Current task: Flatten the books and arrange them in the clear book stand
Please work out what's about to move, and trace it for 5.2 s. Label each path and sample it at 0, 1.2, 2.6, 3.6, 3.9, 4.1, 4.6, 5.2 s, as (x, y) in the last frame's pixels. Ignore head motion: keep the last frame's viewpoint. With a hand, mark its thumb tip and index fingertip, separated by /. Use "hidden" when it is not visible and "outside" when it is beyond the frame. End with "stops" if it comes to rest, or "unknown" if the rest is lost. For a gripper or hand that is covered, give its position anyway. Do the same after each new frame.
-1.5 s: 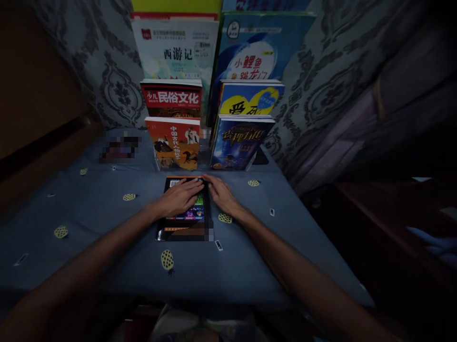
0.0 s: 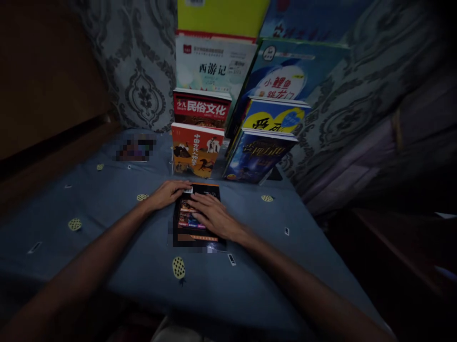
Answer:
orange and black book with lion cover: (199, 216) (199, 216) (199, 216) (199, 216) (199, 214) (198, 213) (200, 214) (204, 199)
left hand: (184, 189)/(193, 188) (185, 190)/(193, 188) (207, 247)/(211, 231) (187, 209)/(187, 198) (186, 208)/(187, 196) (184, 203)/(185, 190) (189, 202)/(186, 190) (194, 192)/(194, 173)
right hand: (193, 213)/(186, 202) (218, 214)/(209, 204) (225, 235)/(213, 230) (218, 225)/(210, 219) (208, 208)/(203, 198) (207, 207)/(202, 197) (207, 206)/(202, 198) (214, 197)/(219, 181)

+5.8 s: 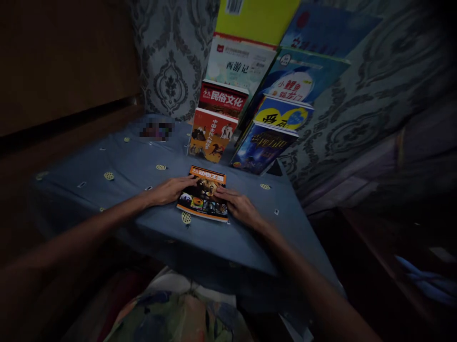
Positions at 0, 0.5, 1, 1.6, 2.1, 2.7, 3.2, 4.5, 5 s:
left hand: (180, 191)/(198, 188) (181, 192)/(198, 190) (194, 187)/(200, 181) (201, 176)/(203, 177) (217, 181)/(226, 180) (217, 195)/(229, 196) (217, 203)/(227, 200) (198, 175)/(203, 172) (200, 181)/(203, 173)
right hand: (227, 203)/(212, 196) (196, 181)/(187, 173) (217, 181)/(213, 173) (226, 177)/(220, 170) (231, 177)/(227, 165) (228, 178)/(224, 168) (224, 179)/(220, 173) (185, 210)/(182, 196) (198, 194)/(197, 182)

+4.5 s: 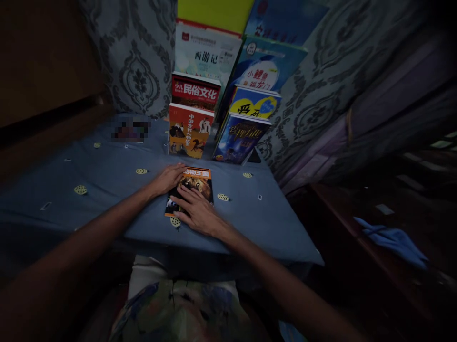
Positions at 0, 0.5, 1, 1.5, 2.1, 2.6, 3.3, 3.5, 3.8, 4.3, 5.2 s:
left hand: (182, 174)/(187, 170) (185, 179)/(188, 171) (186, 180)/(189, 171) (187, 181)/(189, 171) (195, 181)/(194, 169) (205, 182)/(210, 173) (192, 177)/(195, 171) (185, 178)/(188, 172) (176, 192)/(184, 185) (170, 221)/(179, 211) (169, 217)/(179, 210)
right hand: (173, 214)/(168, 199) (185, 194)/(182, 181) (199, 179)/(196, 171) (201, 179)/(198, 171) (211, 170)/(206, 159) (213, 165)/(209, 158) (209, 175)/(201, 172) (208, 176)/(201, 173) (208, 177)/(200, 173) (191, 181)/(183, 177) (211, 225)/(199, 207)

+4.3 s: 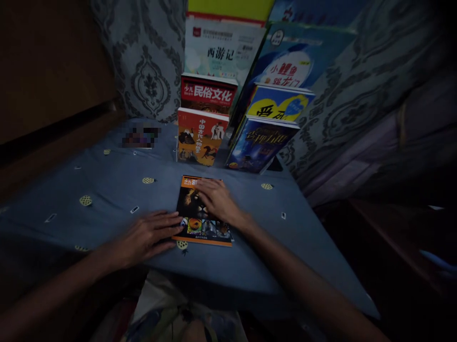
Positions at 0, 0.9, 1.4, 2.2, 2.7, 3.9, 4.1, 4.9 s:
orange and black book with lion cover: (203, 208) (203, 208) (203, 208) (203, 208) (203, 208) (203, 208) (202, 207) (210, 186)
left hand: (174, 243)/(185, 229) (173, 237)/(185, 229) (184, 218)/(193, 208) (208, 223)/(218, 215) (221, 212)/(230, 202) (187, 205)/(186, 184) (184, 188)/(183, 179) (195, 182)/(198, 180)
right hand: (200, 193)/(191, 187) (222, 251)/(208, 227) (223, 258)/(208, 235) (223, 256)/(209, 236) (224, 257)/(210, 236) (221, 225)/(214, 208) (221, 225)/(216, 207) (231, 190)/(223, 184)

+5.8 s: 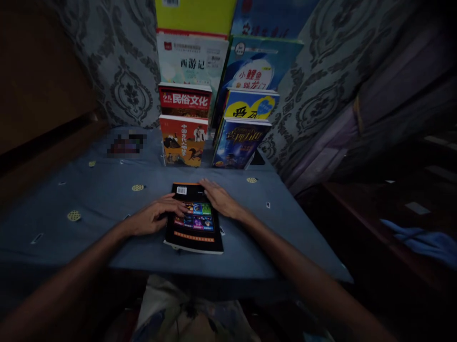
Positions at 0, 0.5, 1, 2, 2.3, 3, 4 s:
orange and black book with lion cover: (193, 216) (192, 216) (193, 214) (192, 142) (188, 124) (189, 134) (186, 142)
left hand: (174, 218)/(185, 219) (173, 222)/(184, 221) (174, 220)/(185, 218) (167, 145)/(174, 137) (166, 125)/(173, 117) (169, 134)/(167, 120) (165, 135)/(167, 127)
right hand: (201, 192)/(194, 183) (202, 272)/(182, 247) (205, 228)/(193, 213) (211, 150)/(205, 144) (207, 130)/(203, 127) (206, 138)/(204, 131) (205, 146)/(201, 145)

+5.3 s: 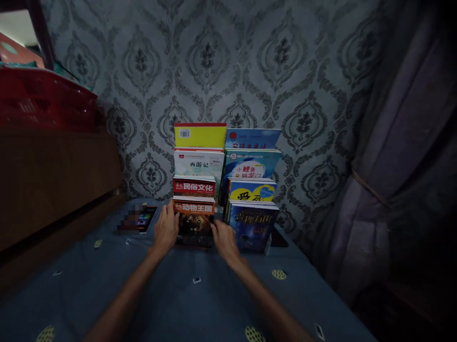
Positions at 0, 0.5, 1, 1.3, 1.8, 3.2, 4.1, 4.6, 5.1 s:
black book with red trim and colorful thumbnails: (136, 219) (136, 219) (136, 219) (133, 219) (140, 220) (131, 243) (164, 296) (189, 301) (188, 306)
left hand: (176, 212)/(174, 201) (176, 212)/(175, 200) (175, 210)/(175, 199) (143, 211)/(144, 208) (136, 222)/(128, 218) (121, 250)/(122, 239) (133, 288)/(137, 278) (165, 286)/(170, 280) (166, 283)/(173, 273)
right hand: (213, 224)/(210, 227) (213, 225)/(210, 229) (212, 225)/(210, 228) (209, 227)/(210, 226) (202, 261)/(198, 254) (196, 270)/(190, 271) (175, 309)/(166, 303) (173, 317)/(167, 298) (201, 297)/(195, 283)

